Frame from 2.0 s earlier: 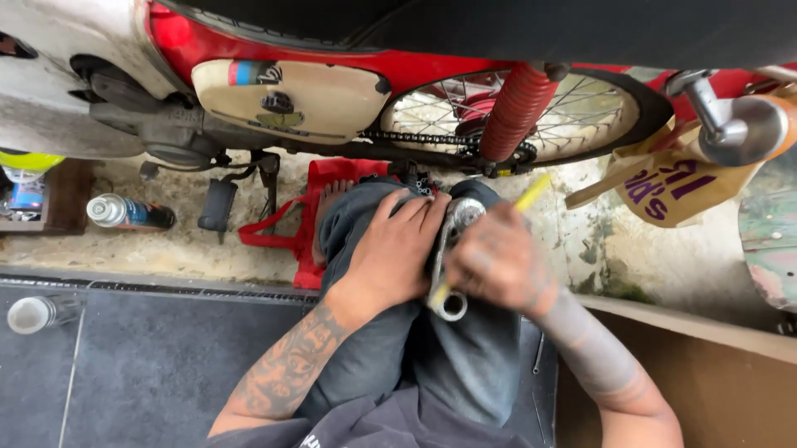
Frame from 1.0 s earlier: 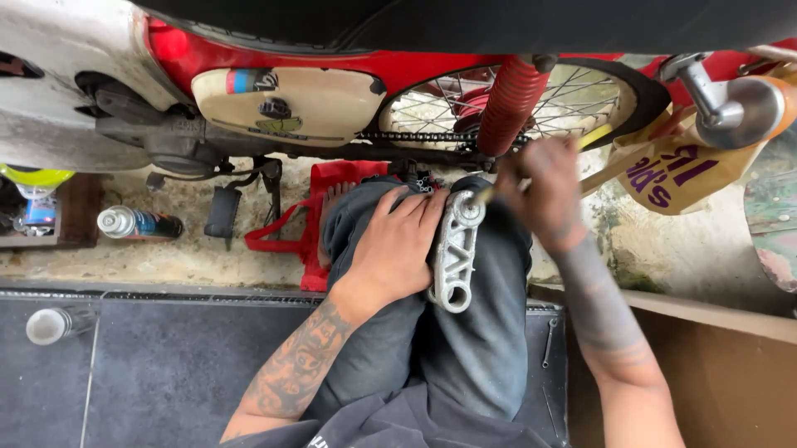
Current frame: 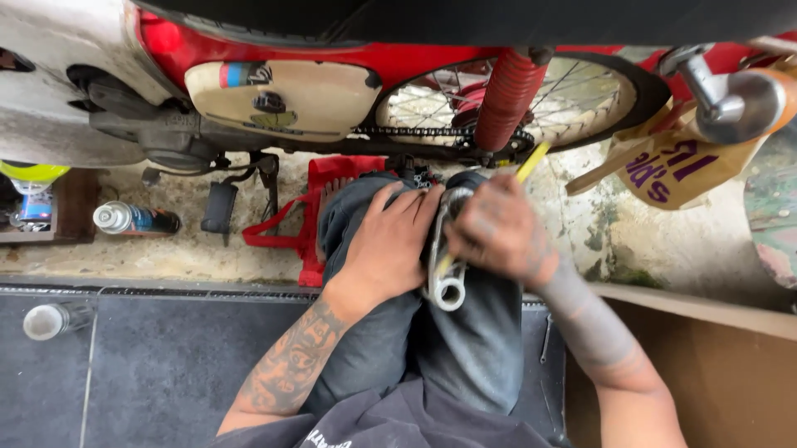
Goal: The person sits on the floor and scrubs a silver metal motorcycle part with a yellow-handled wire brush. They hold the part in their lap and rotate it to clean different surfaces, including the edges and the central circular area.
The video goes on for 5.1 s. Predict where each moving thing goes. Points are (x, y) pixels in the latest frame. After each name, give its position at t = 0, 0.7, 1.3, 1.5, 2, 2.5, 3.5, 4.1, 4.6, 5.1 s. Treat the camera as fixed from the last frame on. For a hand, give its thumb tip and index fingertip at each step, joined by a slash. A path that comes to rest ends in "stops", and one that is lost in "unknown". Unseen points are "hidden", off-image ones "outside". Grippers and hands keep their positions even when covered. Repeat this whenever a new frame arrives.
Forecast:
yellow-handled wire brush: (493, 209) (528, 160) (504, 207) (532, 165) (541, 163) (500, 175) (488, 239) (494, 259) (493, 262) (477, 248)
right hand: (443, 231)/(462, 237) (479, 161)/(499, 175) (454, 228)/(475, 226) (489, 160)/(513, 174) (500, 158)/(520, 170) (461, 174)/(484, 190) (446, 249)/(456, 266) (449, 285)/(464, 292) (441, 296)/(466, 295) (428, 279)/(456, 284)

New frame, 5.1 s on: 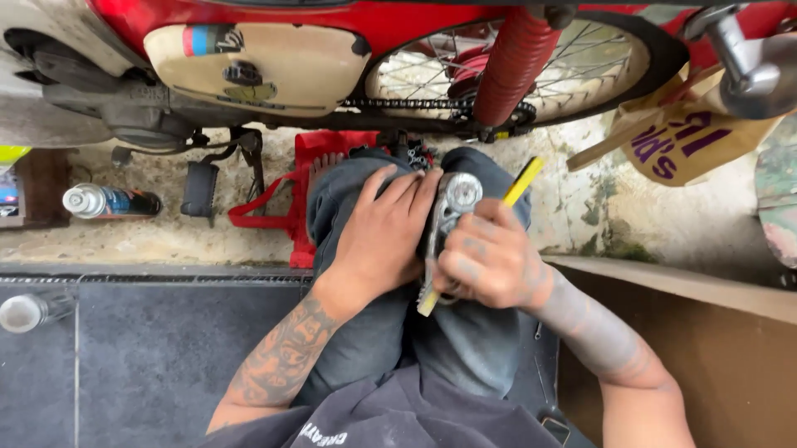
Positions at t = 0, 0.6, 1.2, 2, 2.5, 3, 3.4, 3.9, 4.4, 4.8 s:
yellow-handled wire brush: (481, 236) (509, 176) (534, 134) (538, 156) (603, 126) (612, 252) (621, 278) (623, 299) (623, 305) (504, 344)
left hand: (412, 242)/(438, 171) (405, 231)/(439, 167) (403, 229)/(439, 167) (402, 229)/(439, 165) (401, 233)/(437, 165) (433, 222)/(436, 167) (425, 221)/(436, 167) (427, 221)/(437, 164) (430, 223)/(436, 165) (417, 232)/(436, 169)
right hand: (427, 272)/(457, 274) (462, 185)/(481, 196) (481, 133)/(505, 148) (491, 151)/(512, 167) (558, 104)/(569, 131) (635, 256)/(624, 251) (574, 275)/(566, 266) (580, 288)/(569, 266) (582, 305)/(568, 263) (522, 370)/(513, 339)

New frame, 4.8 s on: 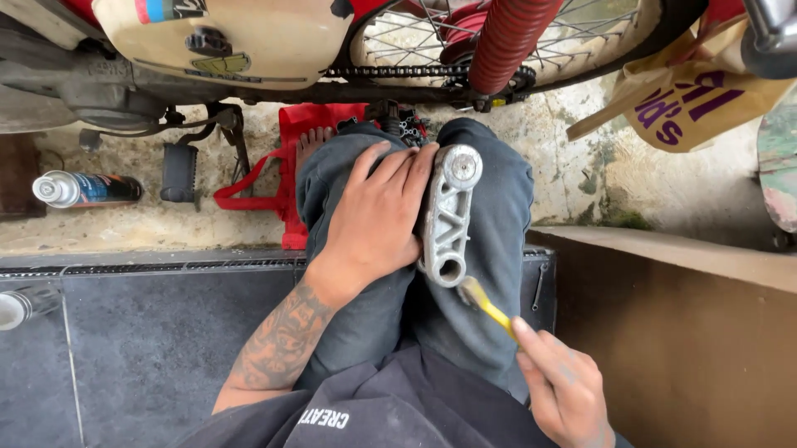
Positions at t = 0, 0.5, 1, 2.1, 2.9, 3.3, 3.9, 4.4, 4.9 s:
yellow-handled wire brush: (508, 326) (543, 207) (488, 151) (504, 221) (513, 209) (492, 233) (543, 177) (501, 204) (483, 227)
left hand: (415, 213)/(433, 145) (397, 219)/(429, 142) (429, 213)/(441, 150) (425, 210)/(437, 144) (421, 210)/(434, 145) (416, 215)/(430, 143) (405, 209)/(436, 142) (421, 222)/(432, 142) (400, 212)/(431, 141)
right hand: (526, 352)/(518, 321) (560, 248)/(554, 209) (510, 194)/(496, 150) (532, 261)/(514, 226) (541, 251)/(525, 213) (521, 261)/(502, 233) (541, 192)/(541, 164) (493, 216)/(500, 187) (473, 238)/(474, 221)

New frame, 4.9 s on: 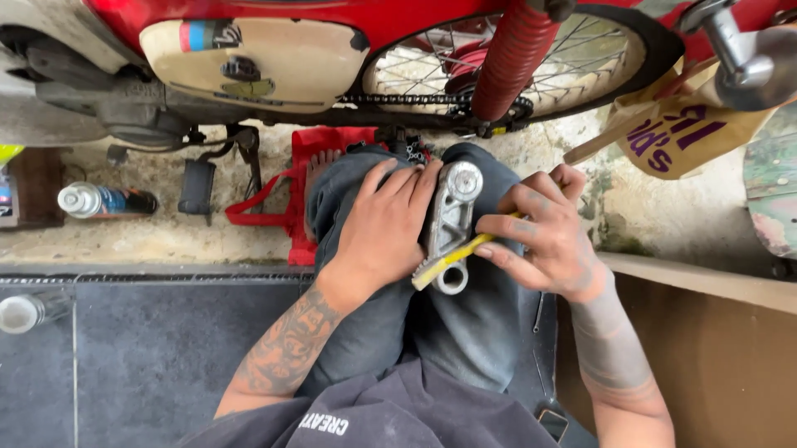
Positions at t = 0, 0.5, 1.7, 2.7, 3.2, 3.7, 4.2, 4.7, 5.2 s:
silver metal motorcycle part: (453, 227) (454, 227) (455, 228) (455, 225) (455, 222) (454, 228) (451, 224) (467, 266) (458, 261)
yellow-handled wire brush: (483, 239) (483, 253) (508, 273) (516, 195) (534, 160) (592, 133) (622, 247) (688, 276) (677, 269)
left hand: (406, 225)/(436, 160) (405, 225)/(439, 158) (432, 224)/(439, 164) (405, 223)/(442, 156) (426, 219)/(441, 158) (428, 221)/(442, 162) (448, 247)/(455, 159) (468, 270)/(477, 183) (466, 276)/(462, 159)
right hand: (473, 248)/(475, 234) (477, 267)/(483, 250) (511, 279)/(505, 258) (512, 204)/(534, 196) (533, 163)/(539, 159) (587, 133)/(592, 137) (636, 251)/(620, 251) (705, 284)/(682, 285) (720, 288)/(658, 259)

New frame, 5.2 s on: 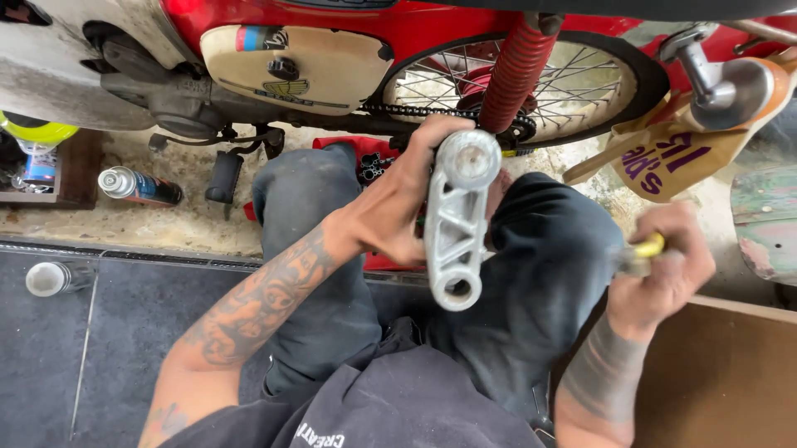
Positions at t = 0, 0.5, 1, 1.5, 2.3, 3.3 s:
silver metal motorcycle part: (460, 219) (460, 215) (465, 225) (463, 231) (467, 244) (459, 230)
yellow-handled wire brush: (649, 249) (543, 149) (497, 174) (522, 165) (528, 175) (522, 202)
left hand: (465, 237)/(468, 131) (451, 238)/(459, 139) (463, 245)/(465, 148) (451, 254)/(464, 162) (454, 262)/(473, 174) (445, 222)/(462, 171)
right hand: (680, 257)/(635, 246) (498, 157)/(565, 139) (470, 192)/(503, 163) (481, 183)/(524, 167) (482, 190)/(532, 179) (476, 212)/(522, 205)

